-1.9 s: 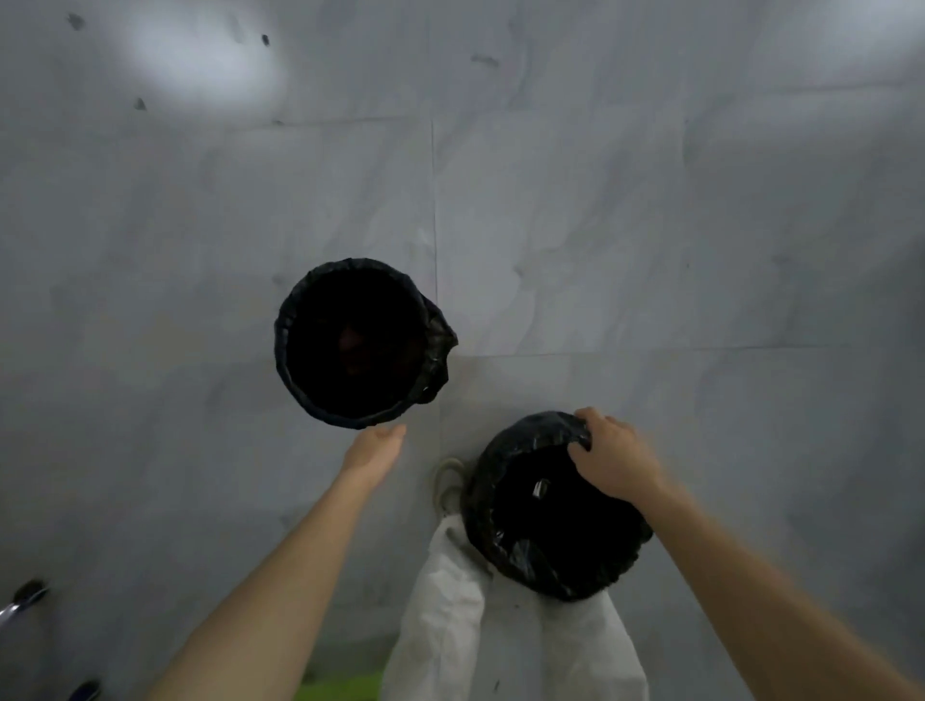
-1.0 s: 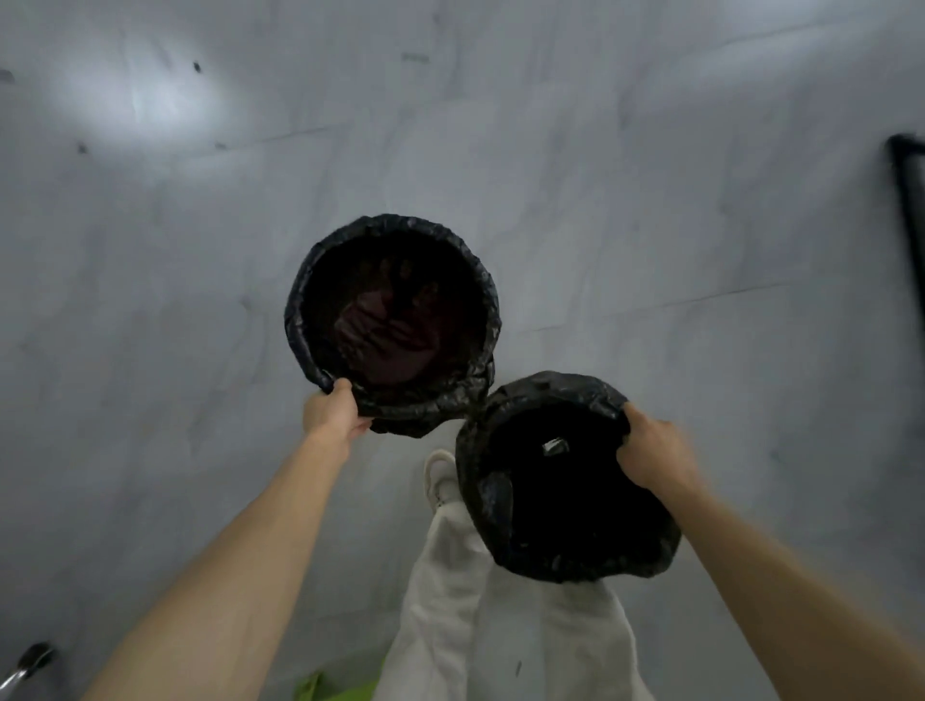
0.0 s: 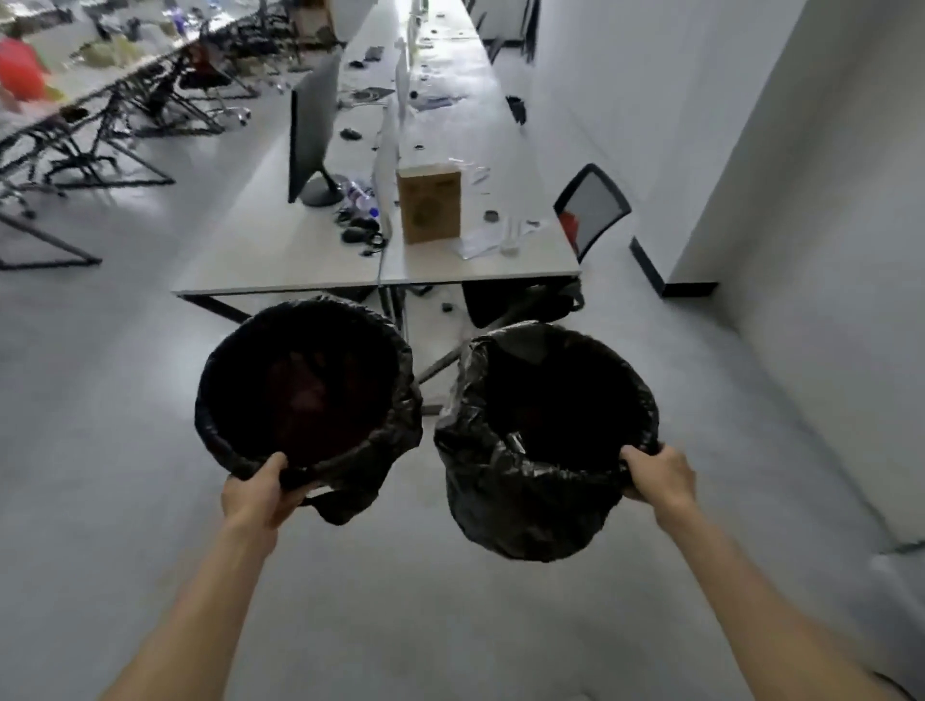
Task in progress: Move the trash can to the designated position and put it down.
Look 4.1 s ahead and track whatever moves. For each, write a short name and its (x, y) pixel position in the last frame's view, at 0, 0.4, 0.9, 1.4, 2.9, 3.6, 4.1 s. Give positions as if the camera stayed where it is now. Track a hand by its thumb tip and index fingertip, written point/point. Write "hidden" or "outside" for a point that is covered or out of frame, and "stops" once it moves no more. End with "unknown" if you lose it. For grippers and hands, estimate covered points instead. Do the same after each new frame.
pink trash can with black liner: (309, 400) (570, 320) (702, 215) (713, 113) (610, 63) (584, 65) (576, 39)
dark trash can with black liner: (545, 437) (778, 367) (859, 272) (844, 165) (685, 59) (639, 55) (628, 45)
left hand: (288, 459)/(278, 462) (536, 350)/(522, 355) (678, 234)/(665, 231) (701, 131)/(691, 131) (607, 70)/(604, 71) (582, 66)/(578, 68) (573, 45)/(572, 41)
right hand: (627, 456)/(633, 464) (836, 404)/(848, 405) (903, 292)/(906, 293) (880, 178)/(881, 181) (699, 63)/(698, 63) (651, 57)/(651, 57) (637, 48)/(636, 48)

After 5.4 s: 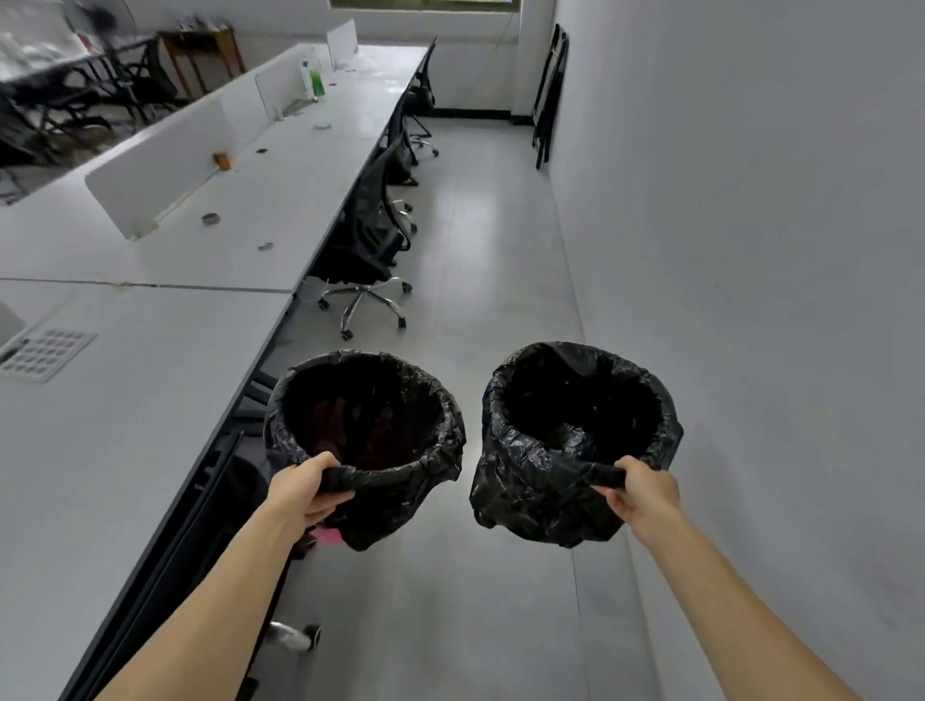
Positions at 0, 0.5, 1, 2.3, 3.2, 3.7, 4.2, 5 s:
pink trash can with black liner: (364, 438) (405, 276) (453, 180) (443, 134) (414, 208) (424, 176) (455, 94) (486, 46)
dark trash can with black liner: (575, 441) (539, 244) (543, 161) (496, 128) (452, 207) (448, 167) (465, 111) hidden
left hand: (344, 467)/(336, 469) (400, 281)/(394, 289) (442, 187)/(437, 192) (438, 136)/(437, 141) (412, 208)/(411, 211) (421, 176)/(421, 181) (454, 98)/(453, 106) (478, 54)/(477, 54)
right hand: (617, 471)/(618, 474) (568, 273)/(568, 274) (564, 186)/(566, 187) (510, 137)/(513, 144) (465, 219)/(471, 222) (458, 183)/(460, 182) (475, 96)/(477, 106) (499, 49)/(500, 55)

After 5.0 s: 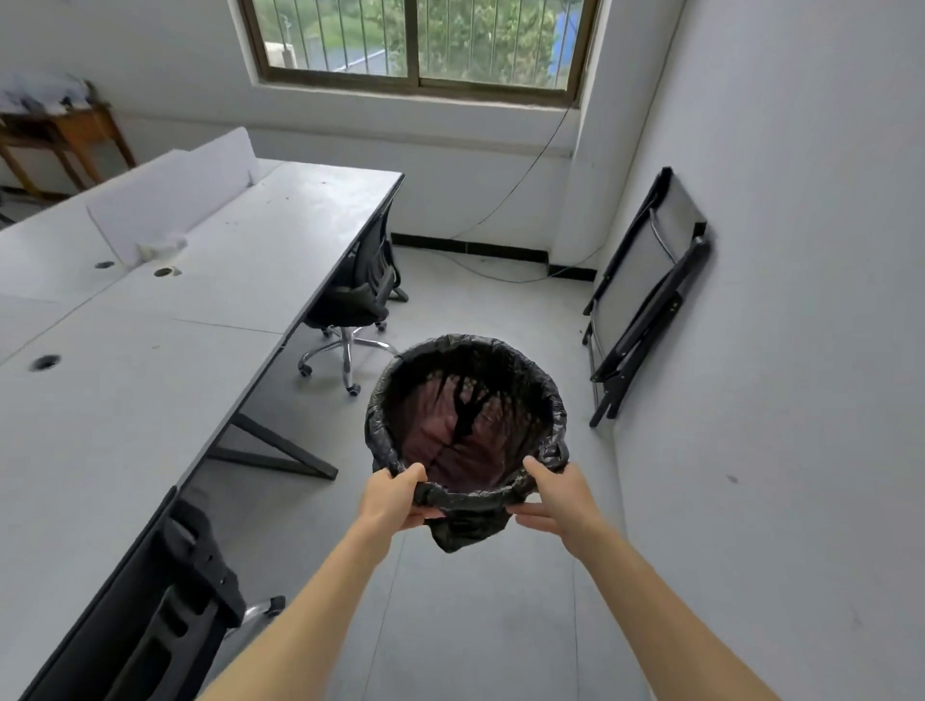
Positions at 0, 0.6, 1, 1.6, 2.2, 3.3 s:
pink trash can with black liner: (465, 431) (519, 277) (510, 266) (502, 218) (479, 213) (463, 258)
left hand: (422, 480)/(417, 483) (494, 295)/(488, 305) (458, 264)/(457, 272) (454, 221)/(454, 226) (457, 229)/(458, 231) (459, 264)/(452, 269)
right hand: (523, 461)/(525, 465) (559, 312)/(564, 308) (546, 278)/(549, 278) (529, 223)/(534, 221) (501, 211)/(501, 209) (481, 254)/(484, 258)

